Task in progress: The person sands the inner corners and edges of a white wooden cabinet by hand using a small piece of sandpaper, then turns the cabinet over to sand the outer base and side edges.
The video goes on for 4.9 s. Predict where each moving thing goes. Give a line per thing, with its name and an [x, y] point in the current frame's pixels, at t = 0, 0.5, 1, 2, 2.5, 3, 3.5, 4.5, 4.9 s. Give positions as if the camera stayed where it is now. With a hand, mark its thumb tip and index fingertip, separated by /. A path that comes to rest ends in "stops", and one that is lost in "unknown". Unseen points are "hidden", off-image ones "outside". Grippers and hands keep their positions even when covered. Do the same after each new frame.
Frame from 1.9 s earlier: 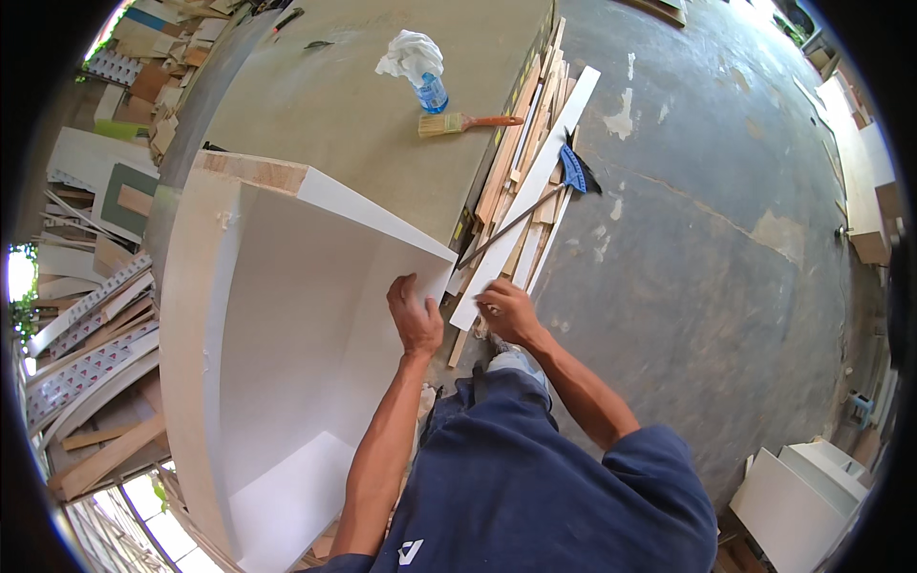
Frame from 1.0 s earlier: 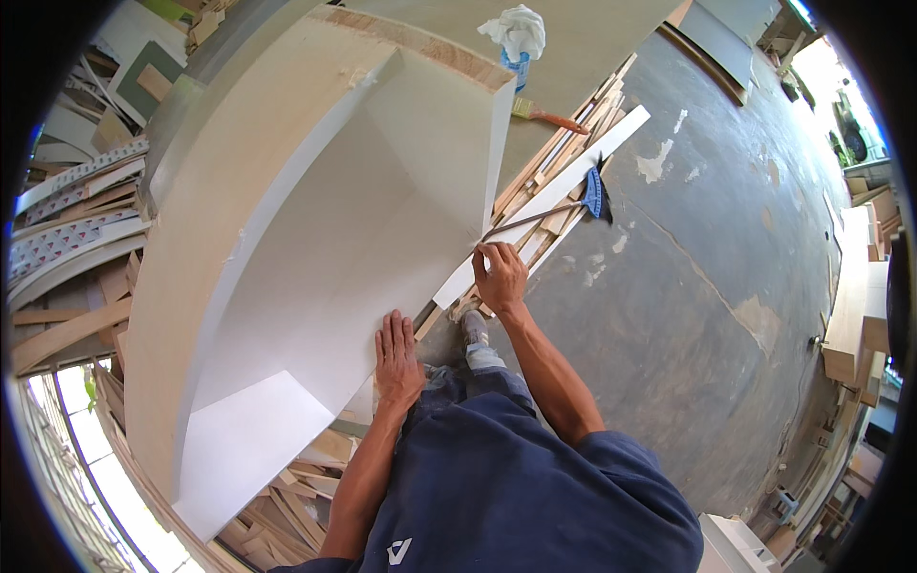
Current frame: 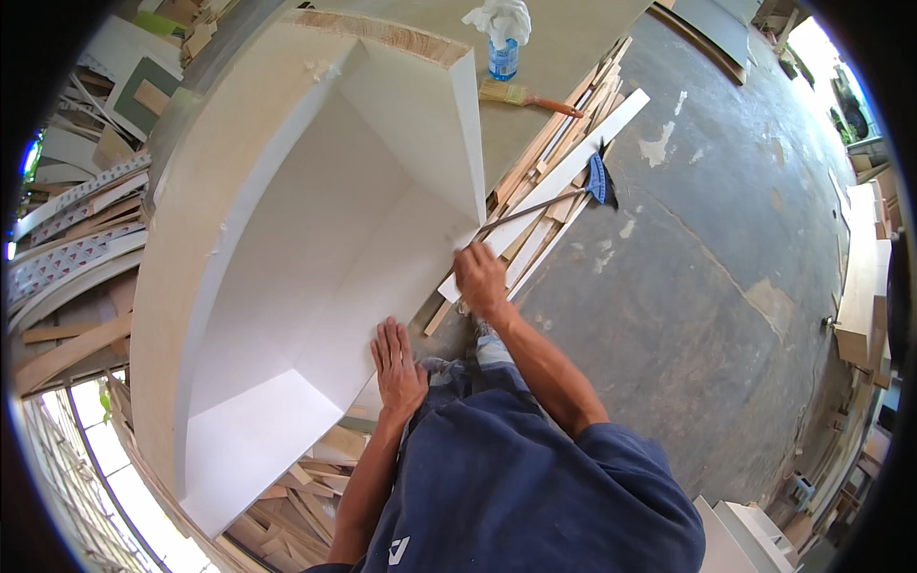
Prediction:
small thin grey blade-like sanding strip: [461, 245] [464, 241] [434, 296] [475, 235] [468, 237] [433, 280] [476, 237] [448, 270] [409, 317]
left hand: [418, 367]/[397, 326] [417, 366]/[396, 324] [420, 357]/[390, 320] [442, 312]/[441, 272] [431, 340]/[426, 296] [401, 392]/[387, 356] [380, 427]/[376, 399] [235, 460]/[207, 450] [152, 473]/[122, 456]
right hand: [456, 266]/[457, 260] [465, 257]/[466, 249] [449, 299]/[450, 294] [487, 248]/[483, 237] [473, 256]/[467, 246] [447, 295]/[439, 285] [471, 249]/[475, 249] [446, 288]/[446, 283] [416, 329]/[414, 321]

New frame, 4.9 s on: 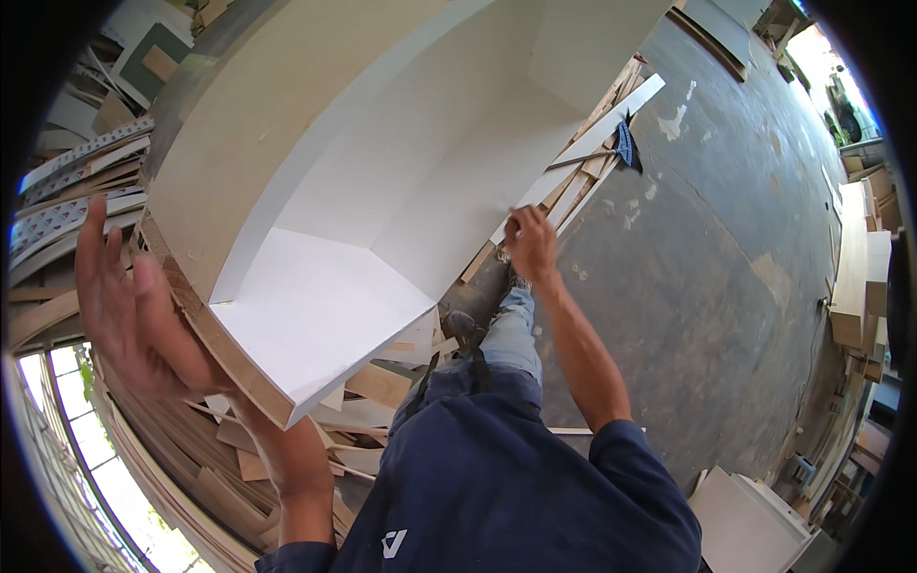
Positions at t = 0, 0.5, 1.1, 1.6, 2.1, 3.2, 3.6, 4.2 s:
small thin grey blade-like sanding strip: [510, 211] [492, 243] [436, 296] [492, 229] [504, 225] [547, 182] [496, 232] [517, 253]
left hand: [160, 278]/[111, 229] [174, 271]/[170, 158] [160, 243]/[166, 165] [182, 285]/[170, 216] [159, 263]/[181, 174] [216, 275]/[185, 186] [208, 290]/[174, 206] [396, 396]/[340, 312]
right hand: [516, 224]/[515, 215] [492, 256]/[492, 248] [447, 313]/[446, 304] [492, 253]/[492, 243] [497, 248]/[498, 242] [541, 200]/[541, 192] [503, 244]/[503, 233] [529, 262]/[528, 257]

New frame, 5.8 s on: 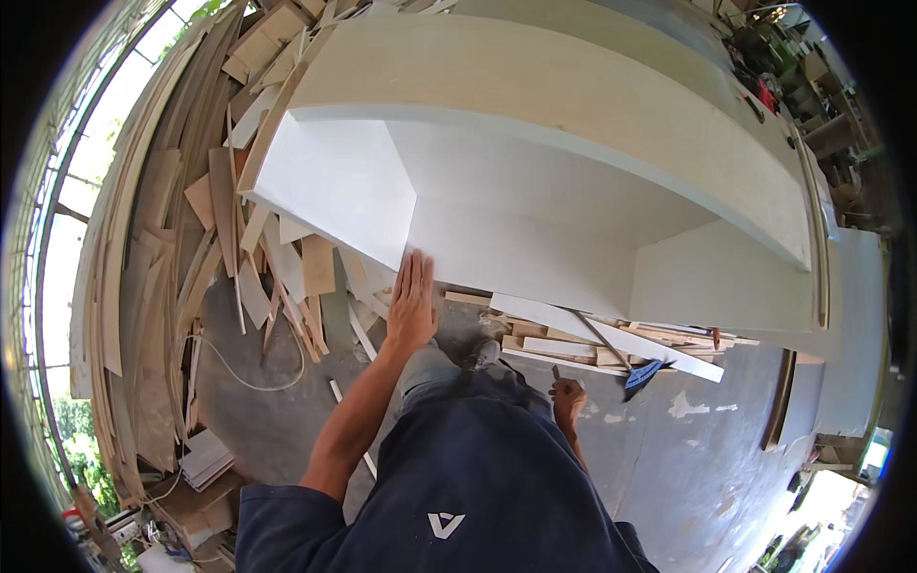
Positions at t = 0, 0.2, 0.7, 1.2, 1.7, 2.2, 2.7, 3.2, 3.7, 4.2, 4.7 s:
small thin grey blade-like sanding strip: [556, 374] [551, 374] [552, 366] [509, 341] [406, 285] [384, 267] [386, 265] [383, 265] [386, 267] [455, 307] [477, 301]
left hand: [436, 303]/[439, 256] [421, 335]/[411, 314] [398, 269]/[386, 269] [391, 272]/[379, 267] [350, 249]/[346, 227] [340, 240]/[340, 230] [336, 248]/[335, 229] [340, 248]/[339, 230] [343, 239]/[342, 234] [390, 269]/[381, 252] [384, 273]/[379, 256]
right hand: [555, 381]/[553, 382] [553, 382]/[551, 382] [555, 373]/[552, 373] [516, 346]/[511, 349] [406, 299]/[410, 294] [368, 290]/[384, 277] [373, 288]/[389, 276] [372, 288]/[387, 277] [375, 288]/[389, 278] [450, 316]/[455, 315] [484, 314]/[488, 313]

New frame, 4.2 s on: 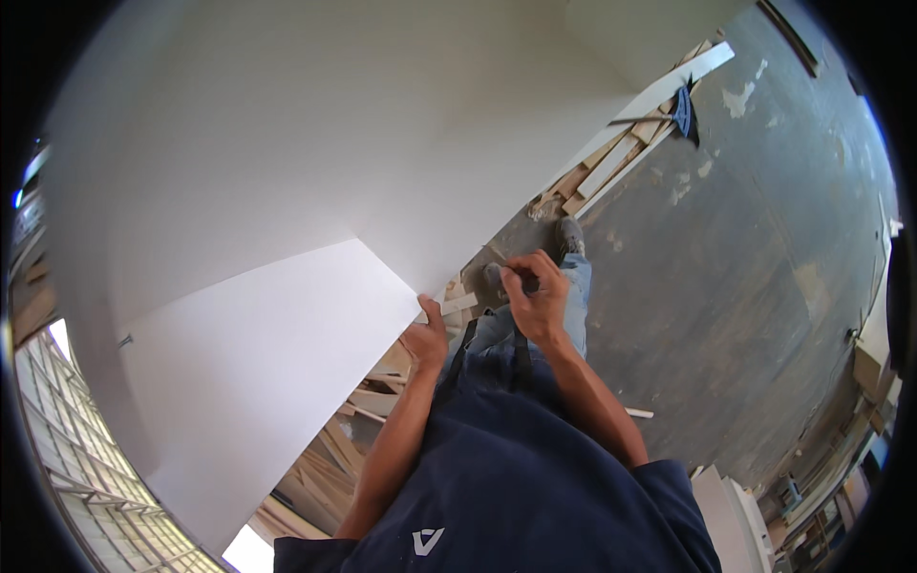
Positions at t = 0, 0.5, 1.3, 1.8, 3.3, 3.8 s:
small thin grey blade-like sanding strip: [500, 262] [509, 234] [466, 244] [422, 210] [451, 346] [443, 341]
left hand: [422, 296]/[401, 291] [417, 317]/[398, 307] [347, 395]/[320, 379] [418, 321]/[393, 323] [440, 363]/[437, 359] [436, 355]/[433, 352]
right hand: [505, 273]/[508, 267] [528, 237]/[529, 231] [482, 259]/[469, 255] [444, 219]/[419, 213] [552, 312]/[542, 295] [505, 272]/[499, 254]

